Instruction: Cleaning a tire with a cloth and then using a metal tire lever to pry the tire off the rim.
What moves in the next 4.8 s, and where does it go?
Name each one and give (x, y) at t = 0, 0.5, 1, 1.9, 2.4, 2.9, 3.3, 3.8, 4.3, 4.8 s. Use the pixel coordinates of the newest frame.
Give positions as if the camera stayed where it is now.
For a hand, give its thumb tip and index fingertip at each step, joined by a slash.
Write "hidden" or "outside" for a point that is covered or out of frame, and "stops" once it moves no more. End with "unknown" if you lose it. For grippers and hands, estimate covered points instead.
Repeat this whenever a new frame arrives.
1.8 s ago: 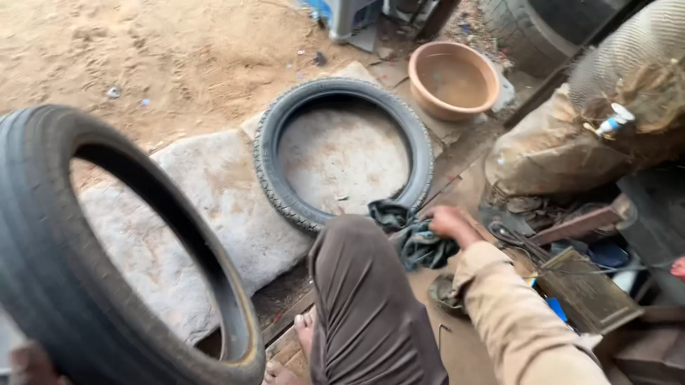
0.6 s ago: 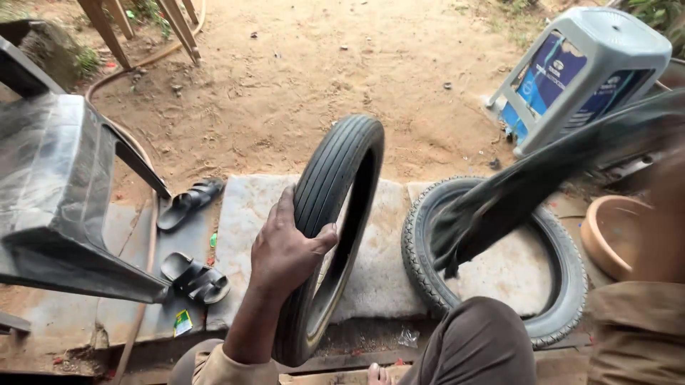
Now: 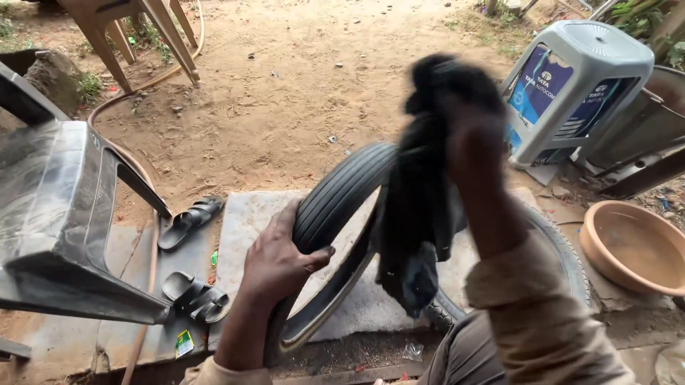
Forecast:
black ribbed tire: (332, 246) (341, 242) (346, 234) (340, 237) (324, 239) (330, 258) (336, 243) (344, 255) (333, 241) (342, 248)
dark blue-green cloth: (420, 182) (370, 243) (370, 226) (358, 238) (403, 140) (342, 171) (331, 232) (324, 175) (328, 245) (351, 328)
left hand: (331, 255)/(292, 200) (326, 280)/(292, 233) (307, 282)/(279, 234) (293, 283)/(274, 236) (329, 264)/(274, 228) (323, 269)/(329, 261) (316, 234)/(336, 236) (310, 235)/(345, 242) (301, 222)/(339, 231) (311, 241)/(345, 239)
right hand: (435, 100)/(429, 91) (375, 182)/(367, 173) (309, 233)/(291, 215) (293, 248)/(271, 229) (411, 98)/(403, 104) (334, 145)/(331, 135) (331, 274)/(332, 245) (323, 170)/(328, 150) (333, 290)/(330, 260) (353, 353)/(352, 325)

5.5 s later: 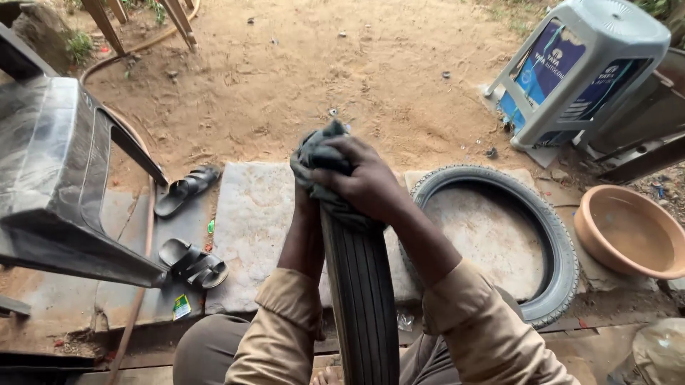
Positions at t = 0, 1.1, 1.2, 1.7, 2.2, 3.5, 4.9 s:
black ribbed tire: (358, 267) (347, 225) (348, 222) (347, 225) (363, 274) (355, 244) (355, 244)
dark blue-green cloth: (326, 171) (334, 200) (349, 276) (350, 297) (330, 216) (340, 129) (336, 238)
left hand: (301, 132)/(335, 134) (317, 205)/(343, 199) (315, 195)/(347, 200) (309, 180)/(357, 182) (311, 178)/(345, 165) (315, 188)/(353, 200) (316, 177)/(359, 191)
right hand: (316, 178)/(323, 147) (334, 242)/(340, 202) (352, 317)/(348, 288) (357, 325)/(353, 295) (342, 232)/(336, 196) (323, 119)/(326, 106) (344, 272)/(340, 227)

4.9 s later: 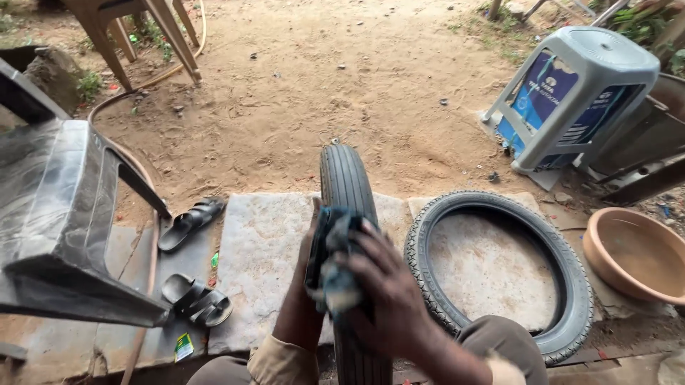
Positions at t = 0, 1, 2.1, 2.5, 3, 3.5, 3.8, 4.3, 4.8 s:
black ribbed tire: (355, 267) (360, 272) (342, 255) (346, 258) (360, 288) (348, 286) (345, 254) (345, 262) (359, 284)
dark blue-green cloth: (336, 262) (347, 306) (344, 326) (340, 288) (329, 204) (323, 200) (348, 323) (336, 296) (329, 188)
left hand: (317, 202)/(358, 215) (322, 218)/(355, 219) (303, 199)/(339, 203) (306, 206)/(344, 212) (314, 219)/(351, 208) (304, 193)/(342, 191) (300, 178)/(339, 180) (308, 233)/(330, 250) (317, 222)/(352, 231)
right hand: (344, 296)/(340, 252) (357, 348)/(353, 303) (355, 372)/(347, 348) (347, 350)/(347, 309) (325, 227)/(330, 199) (333, 232)/(329, 199) (354, 376)/(348, 352) (347, 350)/(337, 323) (336, 196)/(327, 178)

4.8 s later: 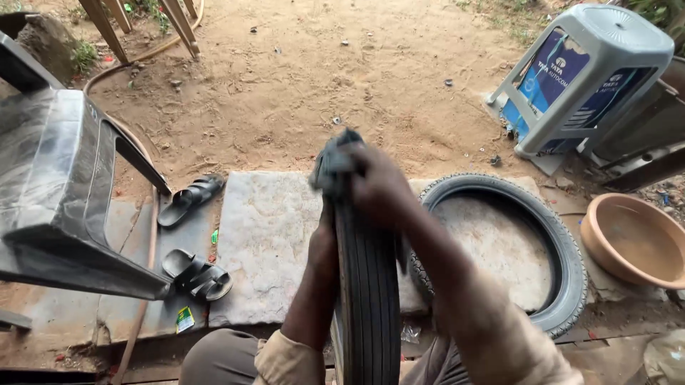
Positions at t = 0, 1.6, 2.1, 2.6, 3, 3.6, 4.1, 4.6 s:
black ribbed tire: (366, 267) (343, 238) (356, 235) (355, 241) (360, 261) (351, 240) (358, 255) (360, 257)
dark blue-green cloth: (338, 169) (338, 277) (340, 228) (342, 188) (343, 161) (352, 292) (339, 216) (350, 175)
left hand: (325, 204)/(360, 215) (305, 166)/(335, 158) (326, 198)/(339, 194) (318, 189)/(333, 185) (315, 177)/(344, 183) (312, 181)/(341, 182) (328, 182)/(350, 160) (329, 237)/(360, 243)
right hand: (345, 177)/(337, 158) (346, 313)/(343, 285) unknown

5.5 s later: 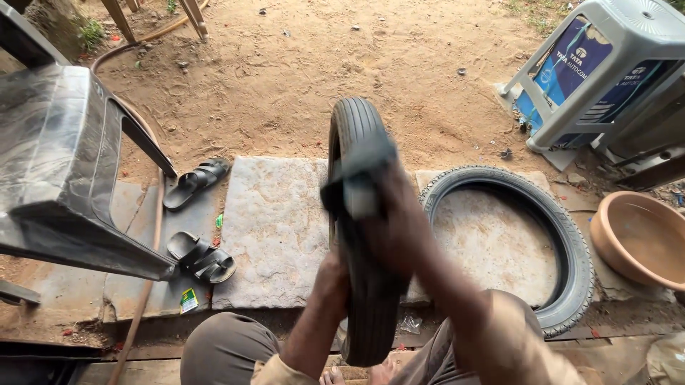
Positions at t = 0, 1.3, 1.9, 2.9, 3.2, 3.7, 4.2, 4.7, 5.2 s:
black ribbed tire: (366, 235) (357, 215) (374, 251) (363, 225) (365, 224) (389, 247) (366, 233) (362, 222) (364, 235)
dark blue-green cloth: (355, 184) (355, 299) (348, 158) (355, 276) (360, 268) (376, 136) (371, 253) (365, 270) (357, 218)
left hand: (339, 231)/(369, 240) (317, 163)/(363, 172) (334, 183)/(377, 196) (325, 144)/(366, 151) (337, 154)/(363, 147) (357, 177)/(394, 192) (343, 159)/(369, 156) (330, 172)/(374, 172) (326, 172)/(370, 169)
right hand: (358, 205)/(356, 169) (354, 333)/(355, 296) (352, 174)/(358, 148) (365, 328)/(360, 295) (366, 311)/(365, 274) (359, 111)/(363, 106) (372, 307)/(374, 272) (372, 315)/(367, 290) (365, 259)/(365, 220)

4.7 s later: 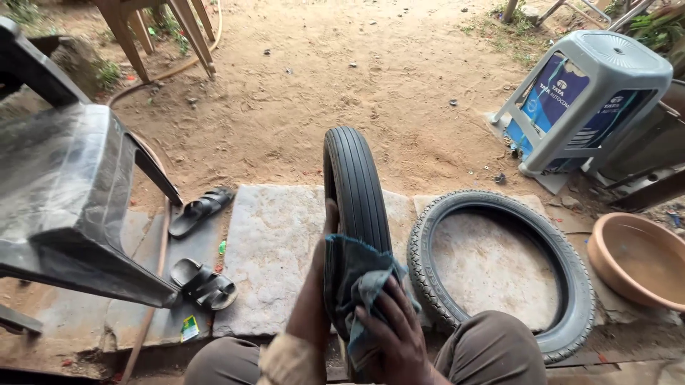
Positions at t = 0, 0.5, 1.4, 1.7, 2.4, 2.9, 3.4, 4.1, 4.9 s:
black ribbed tire: (358, 246) (358, 257) (364, 268) (353, 248) (351, 259) (345, 237) (352, 239) (362, 264) (341, 244)
dark blue-green cloth: (360, 291) (349, 240) (337, 173) (343, 308) (325, 177) (349, 315) (352, 300) (348, 232) (334, 263)
left hand: (326, 199)/(368, 199) (323, 199)/(363, 196) (327, 202)/(361, 208) (321, 192)/(358, 199) (313, 179)/(335, 170) (301, 165)/(342, 173) (311, 207)/(349, 210) (328, 237)/(353, 229) (309, 184)/(339, 195)
right hand: (366, 336)/(362, 310) (357, 278)/(356, 241) (338, 193)/(341, 171) (353, 349)/(347, 323) (327, 186)/(330, 166) (362, 357)/(345, 332) (352, 351)/(347, 314) (352, 261)/(352, 225) (341, 312)/(339, 277)

